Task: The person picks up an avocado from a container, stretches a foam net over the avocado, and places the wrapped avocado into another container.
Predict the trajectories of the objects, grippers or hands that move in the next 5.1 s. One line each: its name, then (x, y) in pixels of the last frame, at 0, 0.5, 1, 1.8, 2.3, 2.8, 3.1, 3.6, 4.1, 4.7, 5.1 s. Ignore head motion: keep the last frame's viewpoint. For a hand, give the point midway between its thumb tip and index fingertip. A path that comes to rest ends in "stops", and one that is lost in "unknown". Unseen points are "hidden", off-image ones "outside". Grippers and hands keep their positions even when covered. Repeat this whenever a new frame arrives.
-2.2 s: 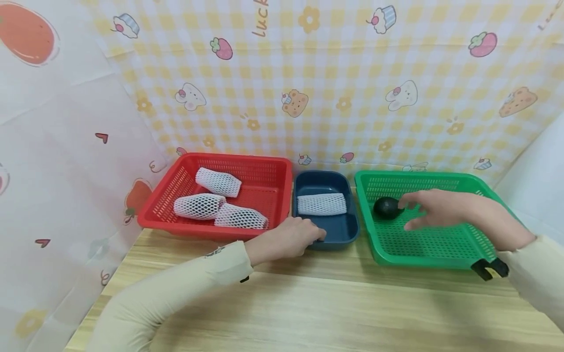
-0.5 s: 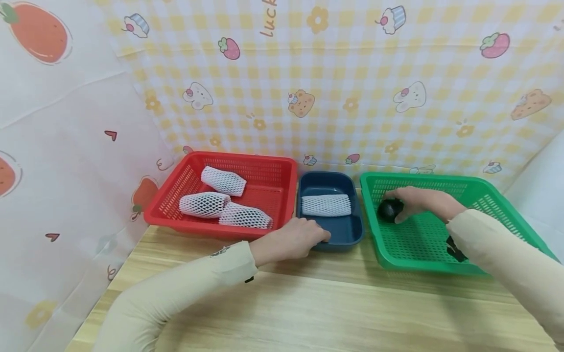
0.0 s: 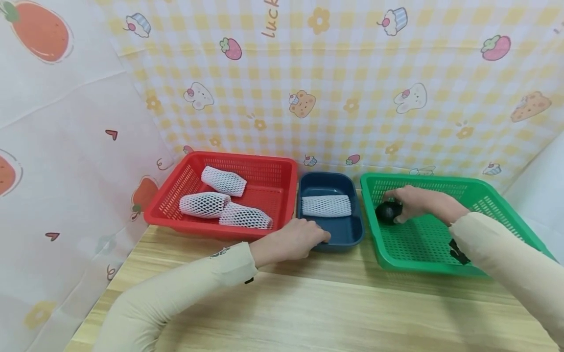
dark avocado: (388, 211) (386, 211) (393, 204) (388, 214) (372, 235) (355, 257) (345, 268) (336, 283) stops
left hand: (318, 248) (318, 249) (318, 248) (318, 249) (317, 250) (319, 249) (319, 249) (318, 249) (319, 248) (322, 244) (335, 223)
right hand: (387, 212) (384, 213) (391, 206) (382, 216) (364, 236) (346, 258) (337, 269) (330, 284) stops

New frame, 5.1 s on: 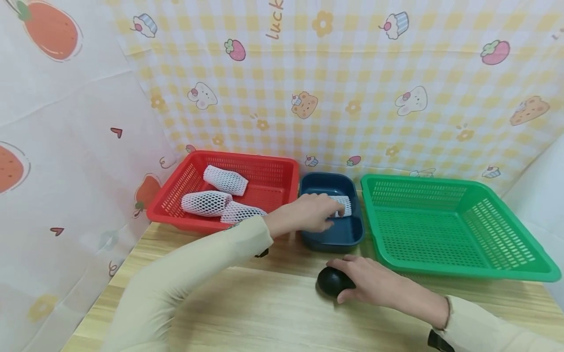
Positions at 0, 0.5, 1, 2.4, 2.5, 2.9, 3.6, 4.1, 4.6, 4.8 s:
white foam net sleeve: (340, 204) (345, 208) (343, 209) (329, 200) (328, 196) (324, 197) (324, 199) (334, 196) (329, 197) (323, 201)
left hand: (336, 223) (346, 207) (341, 206) (323, 199) (321, 197) (317, 197) (317, 198) (312, 200) (296, 197) (296, 198)
right hand: (330, 286) (330, 286) (329, 286) (329, 284) (328, 283) (332, 277) (351, 212) (362, 207) (355, 210) (350, 214)

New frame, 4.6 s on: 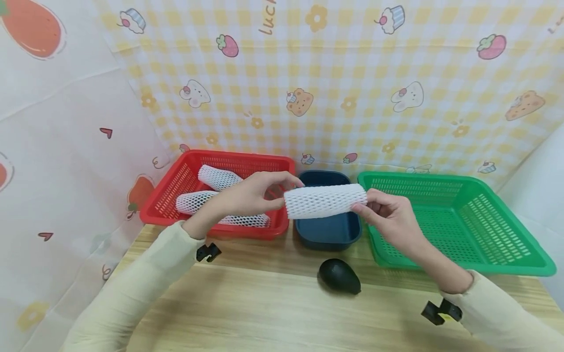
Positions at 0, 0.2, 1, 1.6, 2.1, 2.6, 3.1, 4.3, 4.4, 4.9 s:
dark avocado: (338, 276) (338, 276) (338, 276) (338, 276) (338, 276) (336, 276) (346, 261) (373, 217) stops
white foam net sleeve: (325, 200) (319, 205) (314, 205) stops
left hand: (292, 197) (292, 198) (282, 178) (286, 183) stops
right hand: (353, 209) (347, 213) (345, 235) (356, 219) (336, 269) (330, 278) (339, 264) (370, 220) stops

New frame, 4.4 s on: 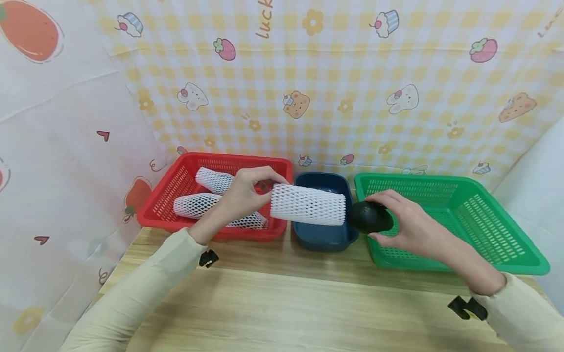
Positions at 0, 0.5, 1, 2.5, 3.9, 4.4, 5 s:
dark avocado: (369, 217) (368, 215) (361, 215) (351, 223) stops
white foam net sleeve: (308, 204) (310, 204) (306, 206) (303, 212) (313, 222) (310, 214) (322, 215)
left hand: (281, 189) (284, 189) (286, 189) (289, 193) (305, 217) (284, 201) (336, 222)
right hand: (366, 220) (364, 218) (356, 217) (343, 217) (338, 221) (340, 219) (340, 216)

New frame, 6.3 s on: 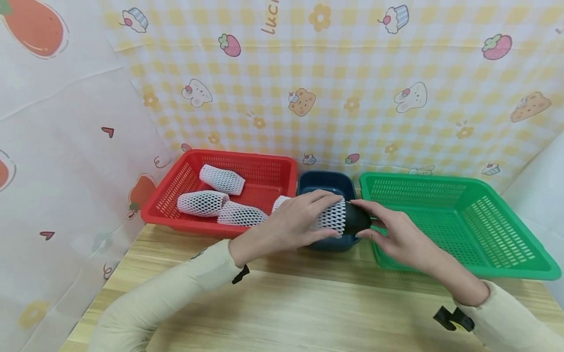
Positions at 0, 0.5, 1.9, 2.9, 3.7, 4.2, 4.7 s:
dark avocado: (351, 219) (349, 217) (340, 211) (334, 213) (328, 216) (324, 215) (317, 214)
right hand: (354, 219) (352, 219) (347, 214) (346, 217) (346, 221) (339, 219) (345, 206)

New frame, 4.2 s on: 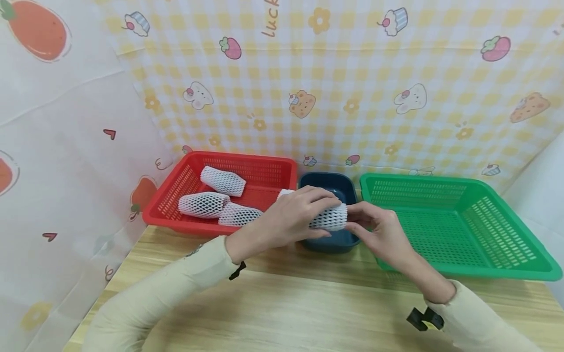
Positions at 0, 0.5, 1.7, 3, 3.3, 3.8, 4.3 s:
dark avocado: (324, 216) (317, 215) (317, 219) (272, 202) (261, 195) (249, 188) (238, 186)
white foam net sleeve: (323, 216) (321, 216) (323, 220) (279, 203) (267, 195) (254, 188) (243, 186)
left hand: (333, 222) (332, 222) (321, 224) (280, 206) (267, 198) (255, 192) (244, 189)
right hand: (340, 220) (345, 206) (325, 220) (389, 268) stops

